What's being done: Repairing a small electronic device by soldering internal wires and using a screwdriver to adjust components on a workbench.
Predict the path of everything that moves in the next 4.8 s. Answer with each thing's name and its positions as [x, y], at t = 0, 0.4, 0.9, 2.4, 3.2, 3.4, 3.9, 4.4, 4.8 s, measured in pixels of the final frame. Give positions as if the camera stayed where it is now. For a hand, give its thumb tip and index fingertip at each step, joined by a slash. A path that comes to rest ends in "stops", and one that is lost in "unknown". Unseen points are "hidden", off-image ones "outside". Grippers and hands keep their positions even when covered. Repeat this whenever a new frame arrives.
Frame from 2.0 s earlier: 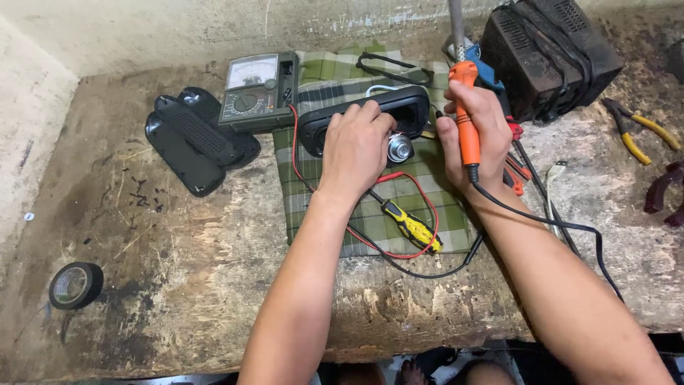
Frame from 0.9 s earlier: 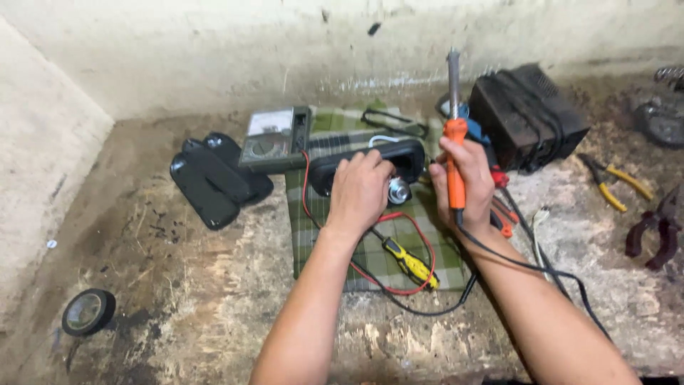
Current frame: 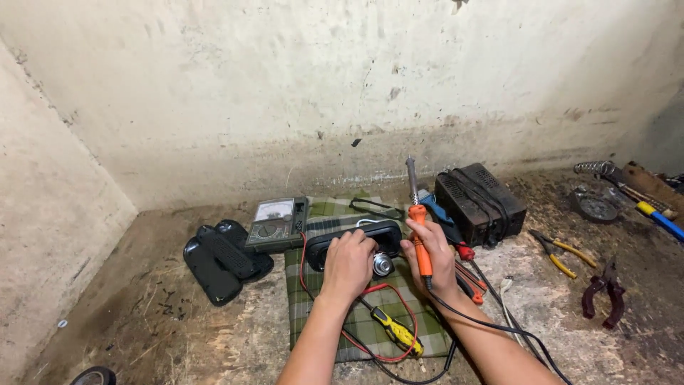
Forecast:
orange soldering iron: [419, 229] [417, 228] [414, 226] [409, 224] [405, 210] [401, 214] [400, 213] [400, 213] [415, 212]
right hand: [404, 242]/[406, 222] [402, 242]/[404, 222] [402, 240]/[405, 220] [400, 242]/[402, 221] [396, 217]/[402, 197] [394, 225]/[396, 209] [396, 219]/[400, 206] [396, 219]/[399, 204] [403, 220]/[410, 205]

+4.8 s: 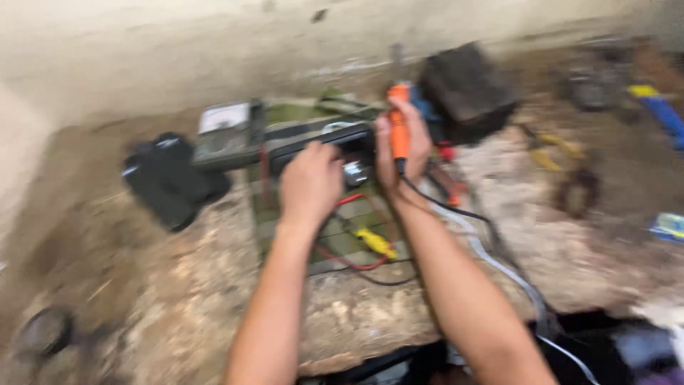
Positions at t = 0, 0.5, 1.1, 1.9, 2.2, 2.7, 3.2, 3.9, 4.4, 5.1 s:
orange soldering iron: [399, 109] outside outside [631, 71] stops
small silver speaker driver: [354, 172] [354, 172] [354, 172] [355, 173] [361, 165] [363, 163] [364, 157] [355, 166] stops
left hand: [338, 163]/[336, 162] [339, 159]/[331, 169] [334, 162]/[328, 176] [333, 176]/[335, 177] [335, 171]/[338, 166] [341, 158]/[346, 150] [341, 152]/[342, 150] [339, 146]/[341, 142] [340, 150]/[346, 140] [343, 157]/[350, 152]
right hand: [381, 121]/[390, 101] outside outside/[675, 51] [362, 179]/[364, 157] [355, 178]/[373, 150] [358, 177]/[374, 151] [357, 170]/[374, 145] [348, 177]/[369, 158] [353, 179]/[370, 159] [353, 175]/[374, 160]

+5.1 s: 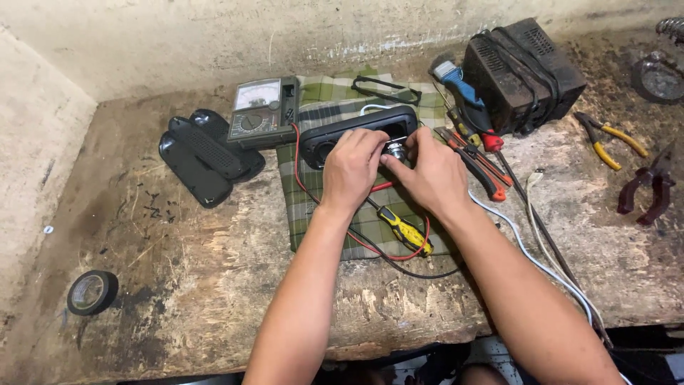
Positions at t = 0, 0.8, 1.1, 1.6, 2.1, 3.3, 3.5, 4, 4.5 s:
orange soldering iron: outside outside outside [606, 87] [514, 143] [497, 152] stops
right hand: [390, 163]/[414, 148] outside/[662, 60] outside [623, 88]/[619, 74] [522, 136]/[513, 133] [493, 144]/[489, 142] stops

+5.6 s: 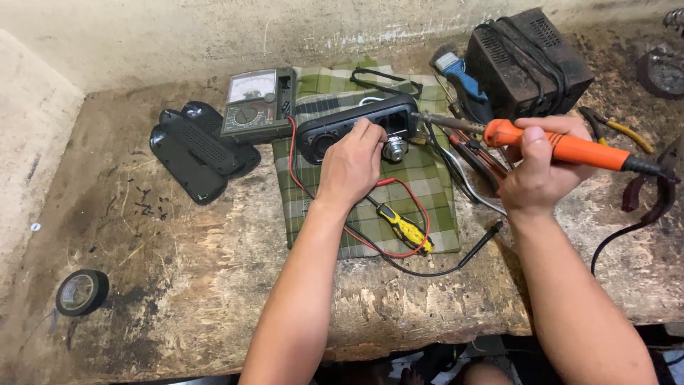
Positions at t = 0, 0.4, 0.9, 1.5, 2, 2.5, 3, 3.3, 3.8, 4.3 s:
orange soldering iron: [534, 141] [524, 141] [528, 141] [513, 118] [442, 121] [431, 119] stops
right hand: [535, 131]/[527, 130] [526, 134]/[522, 129] [531, 134]/[525, 129] [504, 127]/[517, 102] [417, 142]/[423, 118] [406, 148]/[413, 115] [407, 149]/[413, 113] [402, 153]/[411, 111] stops

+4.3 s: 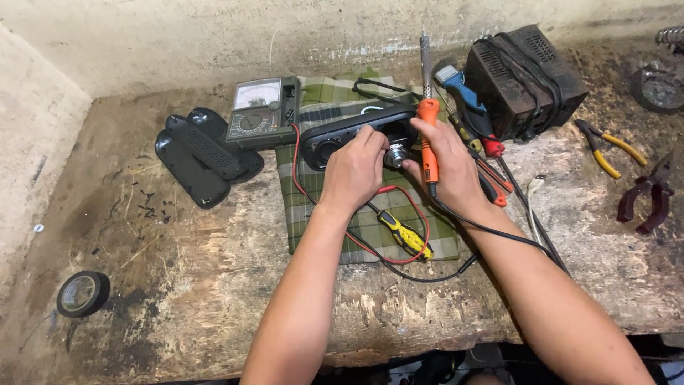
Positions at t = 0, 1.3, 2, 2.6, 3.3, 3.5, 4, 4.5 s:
orange soldering iron: [429, 127] [428, 128] [429, 128] [428, 128] [428, 127] [429, 127] [429, 128] outside
right hand: [403, 161]/[411, 118] [404, 161]/[412, 119] [403, 161]/[413, 118] [403, 161]/[412, 119] [403, 162]/[413, 119] [403, 162]/[411, 120] [404, 161]/[413, 119] outside

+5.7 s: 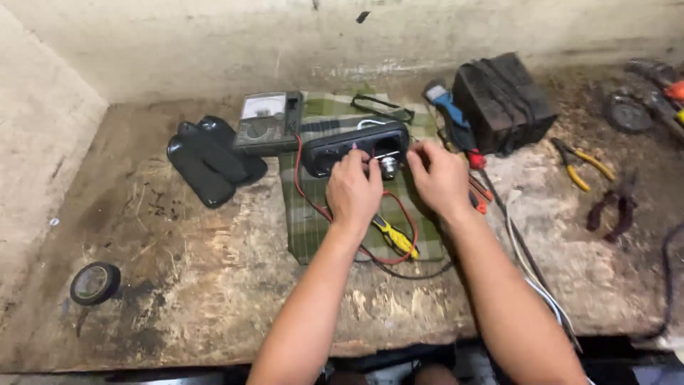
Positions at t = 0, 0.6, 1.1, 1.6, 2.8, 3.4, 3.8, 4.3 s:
orange and black utility knife: [477, 202] [477, 202] [477, 202] [447, 159] [412, 162] stops
left hand: [377, 163]/[370, 162] [377, 160]/[378, 169] [377, 157]/[377, 161] [390, 177]/[379, 156] stops
right hand: [410, 156]/[412, 152] [405, 159]/[402, 161] [391, 197]/[401, 194] [447, 177]/[461, 158] [408, 172]/[408, 155] [412, 172]/[413, 157] [404, 174]/[405, 159] [404, 171]/[404, 157]

